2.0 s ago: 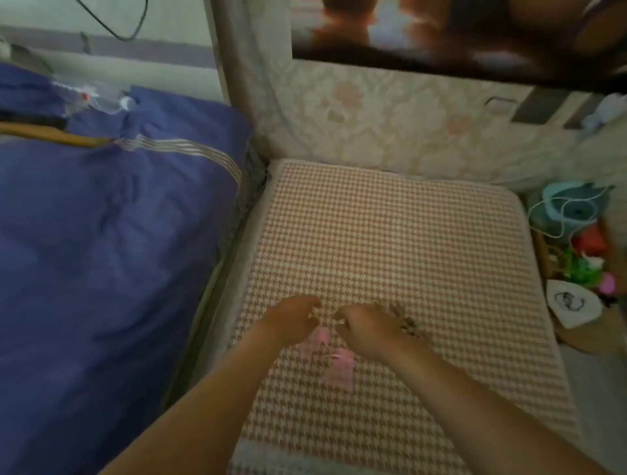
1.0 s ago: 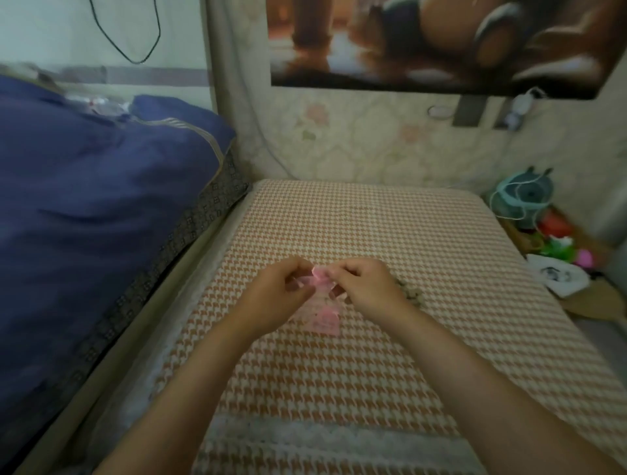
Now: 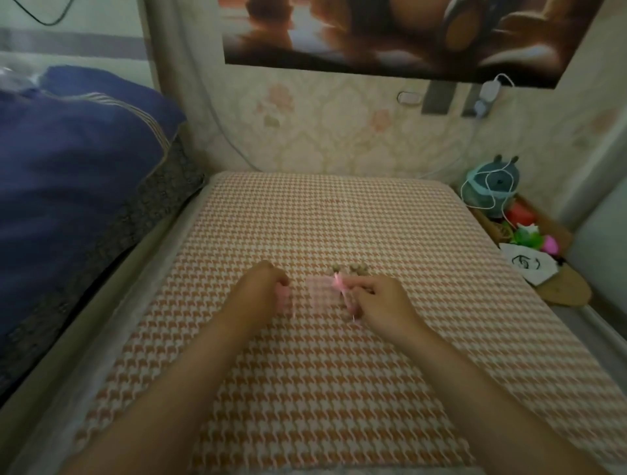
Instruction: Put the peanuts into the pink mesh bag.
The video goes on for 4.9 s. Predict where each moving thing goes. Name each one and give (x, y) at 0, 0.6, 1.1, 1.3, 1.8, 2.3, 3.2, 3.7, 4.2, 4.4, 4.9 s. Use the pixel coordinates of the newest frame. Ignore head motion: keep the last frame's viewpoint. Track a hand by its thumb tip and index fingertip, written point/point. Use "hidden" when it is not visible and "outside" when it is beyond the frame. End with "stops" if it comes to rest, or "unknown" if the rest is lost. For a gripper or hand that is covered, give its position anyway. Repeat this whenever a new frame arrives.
pink mesh drawstring bag: (325, 293) (338, 318) (334, 323) (329, 325) (330, 332) (328, 373) (316, 338) (319, 332) (332, 333) (337, 334) (329, 327)
pink mesh drawstring bag: (283, 299) (267, 293) stops
left hand: (273, 293)/(285, 281) (337, 278)/(333, 289) (324, 302)/(329, 306) (323, 297)/(327, 299) (313, 303)/(316, 295) (315, 332)/(331, 340) (311, 292)/(298, 316) (309, 303)/(314, 310) (321, 301)/(330, 303) (327, 303)/(337, 305) (317, 303)/(322, 307)
right hand: (354, 283)/(337, 280) (352, 293)/(328, 290) (325, 295)/(335, 308) (331, 299)/(335, 316) (340, 305)/(320, 314) (332, 356)/(333, 351) (357, 306)/(338, 295) (342, 313)/(336, 310) (326, 303)/(327, 298) (333, 304)/(327, 302) (368, 285)/(349, 282)

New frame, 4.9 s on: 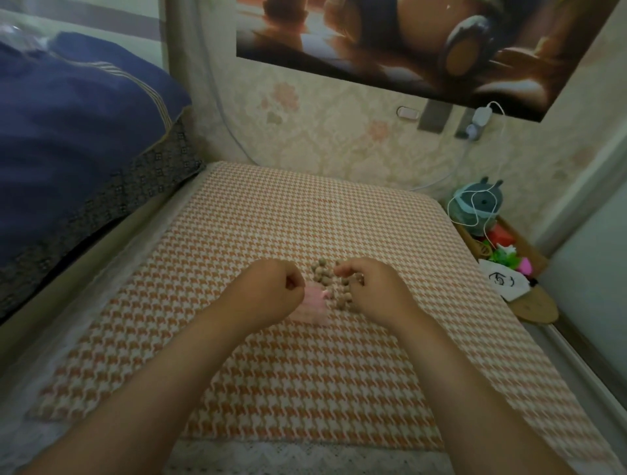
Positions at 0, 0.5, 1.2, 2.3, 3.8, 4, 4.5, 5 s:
pink mesh drawstring bag: (310, 306) (314, 309) (318, 307) (314, 311) (388, 322) (387, 322) (389, 322) (383, 316)
left hand: (301, 285)/(304, 290) (310, 287)/(319, 286) (315, 293)/(322, 284) (311, 288)/(319, 282) (360, 307)/(368, 311) (369, 299)/(370, 296) (406, 299)/(407, 293) (353, 278)/(358, 276)
right hand: (351, 276)/(333, 271) (328, 291)/(323, 296) (323, 282)/(316, 277) (319, 276)/(317, 268) (408, 303)/(390, 296) (409, 304)/(390, 295) (407, 304)/(391, 308) (405, 297)/(385, 290)

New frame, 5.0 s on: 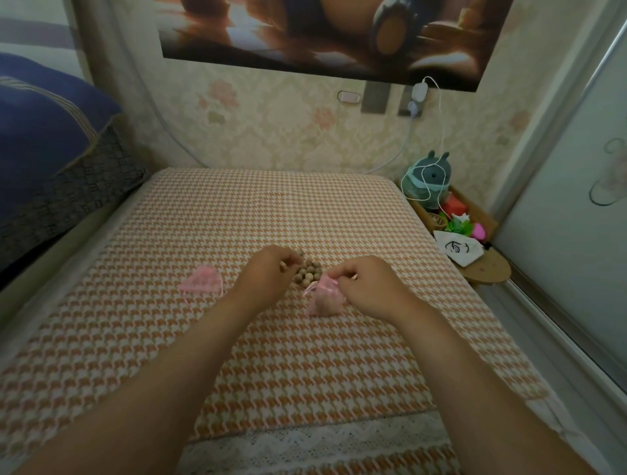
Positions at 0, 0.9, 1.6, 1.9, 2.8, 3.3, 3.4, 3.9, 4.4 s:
pink mesh drawstring bag: (325, 298) (324, 293) (325, 291) (322, 290) (324, 295) (328, 287) (320, 287) (276, 286) (267, 295)
left hand: (296, 265)/(302, 263) (327, 255)/(325, 251) (308, 253)/(312, 250) (309, 279)/(314, 280) (335, 272)/(334, 268) (332, 268)/(330, 265) (320, 268)/(318, 264) (261, 262)/(271, 263) (263, 270)/(275, 269)
right hand: (343, 276)/(326, 273) (331, 281)/(322, 270) (333, 276)/(326, 268) (337, 271)/(322, 267) (327, 283)/(324, 279) (334, 279)/(320, 269) (325, 277)/(310, 267) (325, 263)/(312, 261) (309, 279)/(310, 279)

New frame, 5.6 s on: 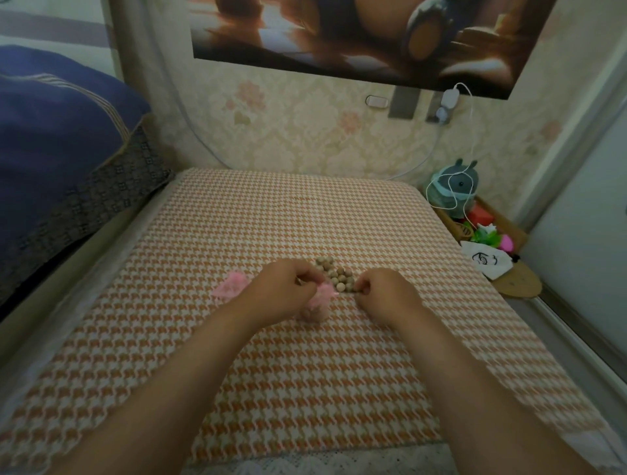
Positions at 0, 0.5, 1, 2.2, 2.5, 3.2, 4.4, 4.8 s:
left hand: (312, 282)/(326, 279) (312, 280)/(322, 275) (311, 278)/(321, 274) (313, 280)/(324, 280) (309, 279)/(323, 276) (297, 278)/(301, 274) (313, 272)/(317, 277) (309, 278)/(323, 279)
right hand: (359, 291)/(356, 291) (330, 263)/(330, 257) (332, 265)/(323, 262) (321, 269)/(319, 258) (315, 272)/(311, 268) (317, 268)/(316, 279) (352, 264)/(339, 263) (344, 288)/(333, 283)

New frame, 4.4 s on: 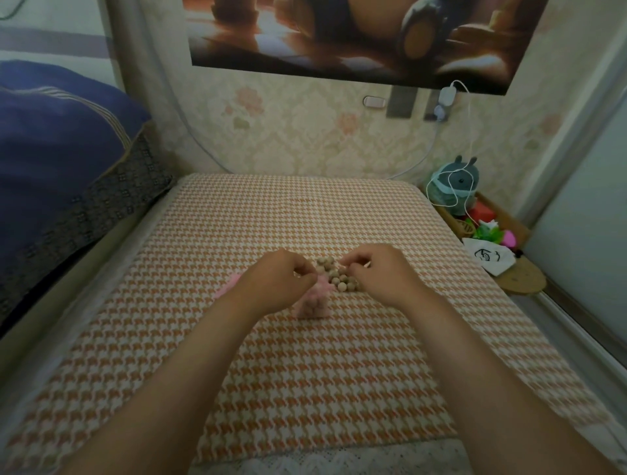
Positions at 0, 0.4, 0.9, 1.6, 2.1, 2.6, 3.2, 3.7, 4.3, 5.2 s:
left hand: (313, 272)/(318, 277) (309, 278)/(323, 279) (307, 279)/(321, 273) (309, 276)/(320, 274) (311, 276)/(321, 270) (313, 279)/(321, 271) (300, 279)/(318, 270) (321, 322)/(321, 280) (325, 313)/(322, 269) (307, 276)/(320, 277)
right hand: (352, 263)/(339, 263) (345, 287)/(334, 283) (340, 288)/(334, 285) (312, 280)/(307, 274) (353, 287)/(343, 283) (342, 292)/(338, 287) (316, 272)/(308, 269) (324, 283)/(316, 282) (323, 282)/(316, 283) (369, 284)/(360, 280)

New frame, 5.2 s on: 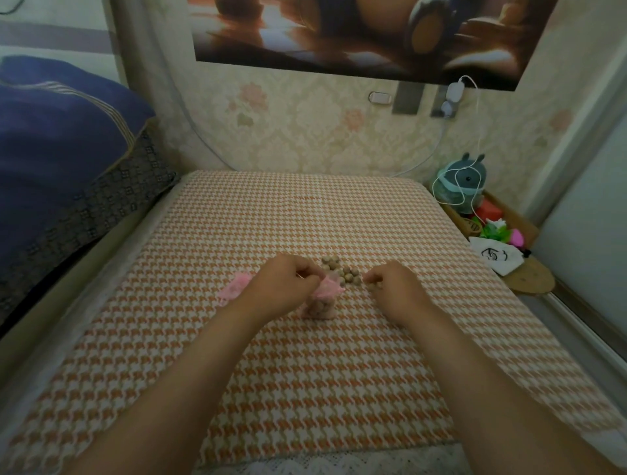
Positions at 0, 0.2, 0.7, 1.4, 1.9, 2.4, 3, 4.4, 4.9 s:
left hand: (312, 275)/(325, 276) (312, 277)/(325, 272) (313, 279)/(329, 276) (315, 275)/(327, 271) (313, 276)/(325, 272) (311, 276)/(324, 271) (305, 270)/(317, 264) (328, 261)/(327, 257) (331, 291)/(331, 258)
right hand: (375, 284)/(365, 279) (371, 286)/(363, 283) (320, 272)/(319, 266) (365, 259)/(348, 251) (378, 281)/(364, 263) (348, 254)/(342, 242) (333, 276)/(317, 281) (345, 275)/(325, 278) (343, 282)/(327, 282)

